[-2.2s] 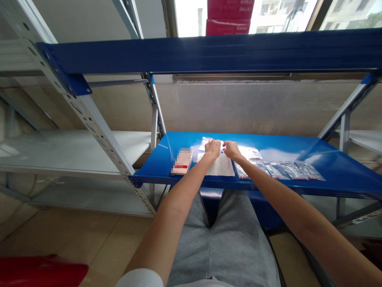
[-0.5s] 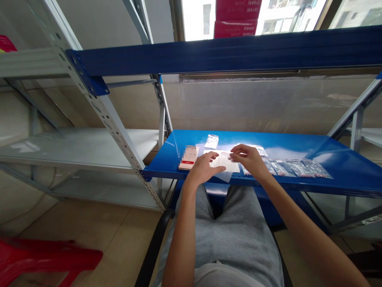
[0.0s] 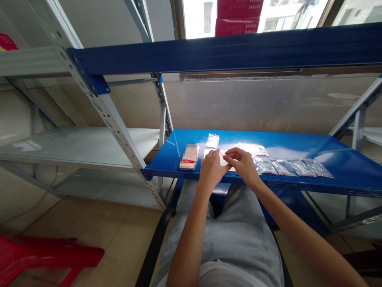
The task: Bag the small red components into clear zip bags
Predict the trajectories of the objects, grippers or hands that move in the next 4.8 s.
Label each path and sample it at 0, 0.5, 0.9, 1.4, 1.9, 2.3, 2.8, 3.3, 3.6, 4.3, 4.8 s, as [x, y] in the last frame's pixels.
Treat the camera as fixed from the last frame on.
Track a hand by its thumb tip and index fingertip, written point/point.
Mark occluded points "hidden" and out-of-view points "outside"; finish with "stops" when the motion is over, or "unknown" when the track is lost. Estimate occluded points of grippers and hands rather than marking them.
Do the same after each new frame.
clear zip bag: [224, 161] [208, 157] [194, 159] [193, 158] [195, 161] [197, 165] stops
small red component: hidden hidden hidden [208, 159] [209, 150] [202, 154] hidden hidden hidden hidden hidden
left hand: [231, 163]/[224, 155] [216, 159]/[210, 148] [202, 154]/[191, 152] [202, 162]/[193, 149] [206, 163]/[201, 152] [209, 163]/[203, 153] [204, 159]/[198, 155] [204, 159]/[198, 155] [205, 159]/[200, 155] stops
right hand: [223, 156]/[226, 156] [226, 154]/[226, 155] [210, 157]/[210, 158] [209, 158]/[209, 159] [208, 150]/[210, 153] [204, 155]/[202, 157] [209, 156]/[207, 157] [210, 156]/[208, 157] [204, 150]/[205, 154] [208, 150]/[207, 154] [217, 154]/[216, 155]

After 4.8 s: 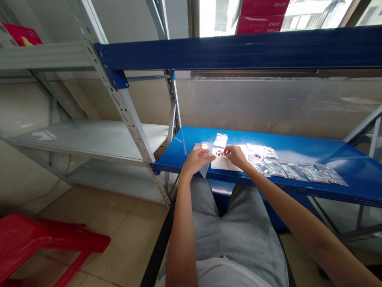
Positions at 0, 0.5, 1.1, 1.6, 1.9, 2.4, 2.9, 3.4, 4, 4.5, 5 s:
small red component: hidden [226, 155] [215, 148] hidden hidden hidden hidden hidden hidden hidden hidden
small red component: hidden hidden hidden hidden hidden [228, 154] [224, 147] [211, 153] hidden hidden hidden
right hand: [226, 153]/[224, 154] [227, 154]/[225, 155] [215, 149]/[215, 152] [221, 147]/[221, 151] [231, 151]/[230, 152] [228, 153]/[227, 154] [223, 147]/[225, 150] [211, 153]/[212, 157] [230, 151]/[228, 152] [227, 153]/[225, 153] [220, 148]/[221, 151]

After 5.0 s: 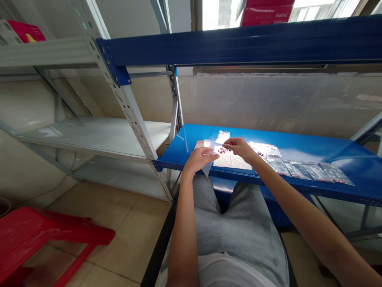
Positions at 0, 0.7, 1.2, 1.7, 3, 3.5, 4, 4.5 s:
clear zip bag: [208, 160] [208, 160] [207, 160] [206, 161] [214, 161] [218, 162] [235, 161] [241, 160]
small red component: [223, 146] [214, 149] hidden hidden hidden hidden hidden hidden
small red component: hidden hidden hidden [228, 151] [220, 150] hidden hidden hidden
left hand: [220, 155]/[215, 152] [221, 155]/[217, 153] [217, 154]/[213, 151] [218, 155]/[213, 152] [228, 158]/[222, 153] [230, 157]/[225, 148] [233, 150]/[232, 146] [240, 149]/[237, 147]
right hand: [222, 145]/[224, 149] [215, 150]/[215, 154] [230, 149]/[228, 149] [230, 150]/[227, 150] [220, 150]/[221, 156] [225, 160]/[224, 162] [239, 154]/[238, 151] [249, 151]/[250, 153]

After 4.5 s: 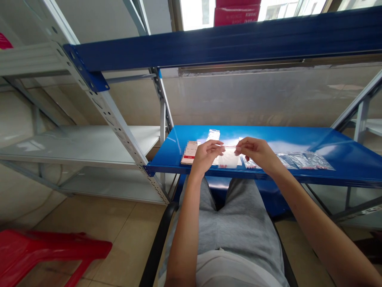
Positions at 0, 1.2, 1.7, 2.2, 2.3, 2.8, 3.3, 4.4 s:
clear zip bag: [229, 157] [230, 155] [232, 156] [231, 157] [232, 157] [232, 159] [238, 157] [276, 139]
left hand: [226, 147]/[224, 145] [226, 145]/[226, 149] [230, 148]/[229, 148] [230, 147]/[229, 149] [231, 148]/[230, 149] [232, 149]/[233, 153] [236, 149]/[236, 148] [269, 139]/[266, 132]
right hand: [235, 148]/[237, 149] [235, 146]/[235, 150] [236, 148]/[237, 152] [234, 149]/[234, 152] [235, 149]/[234, 153] [233, 152]/[232, 154] [238, 148]/[237, 153] [277, 142]/[277, 141]

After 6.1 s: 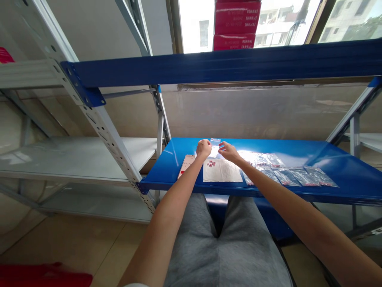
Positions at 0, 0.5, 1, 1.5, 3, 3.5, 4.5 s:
clear zip bag: [214, 149] [226, 166] [225, 171] [224, 172] [199, 169] [204, 172] [200, 170]
left hand: [211, 146]/[212, 146] [221, 162]/[224, 160] [235, 178]/[228, 166] [231, 174]/[226, 165] [209, 177]/[204, 162] [219, 178]/[215, 163] [213, 179]/[207, 163]
right hand: [220, 150]/[218, 146] [229, 159]/[232, 162] [227, 169]/[231, 175] [227, 169]/[227, 177] [218, 162]/[217, 164] [212, 168]/[213, 171] [218, 162]/[215, 162]

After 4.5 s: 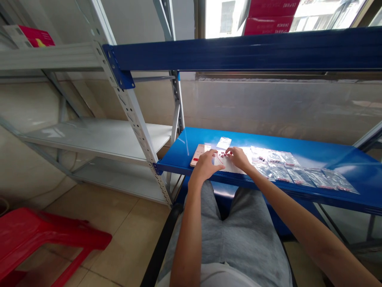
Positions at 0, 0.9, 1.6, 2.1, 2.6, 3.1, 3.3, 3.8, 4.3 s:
clear zip bag: [212, 158] [213, 158] [222, 170] [233, 166] [232, 165] [224, 160] [225, 160] [218, 158] [211, 161]
small red component: hidden [231, 153] [245, 154] [236, 161] hidden hidden hidden hidden hidden
left hand: [224, 167]/[219, 152] [226, 167]/[220, 153] [237, 169]/[230, 155] [245, 175]/[241, 159] [244, 174]/[242, 159] [236, 168]/[232, 155] [237, 167]/[234, 155] [232, 164]/[227, 153] [222, 162]/[216, 151]
right hand: [228, 154]/[226, 154] [231, 152]/[230, 153] [244, 154]/[245, 158] [238, 162]/[237, 166] [237, 161]/[235, 166] [235, 165]/[229, 166] [234, 165]/[231, 170] [236, 157]/[232, 158] [227, 155]/[226, 156]

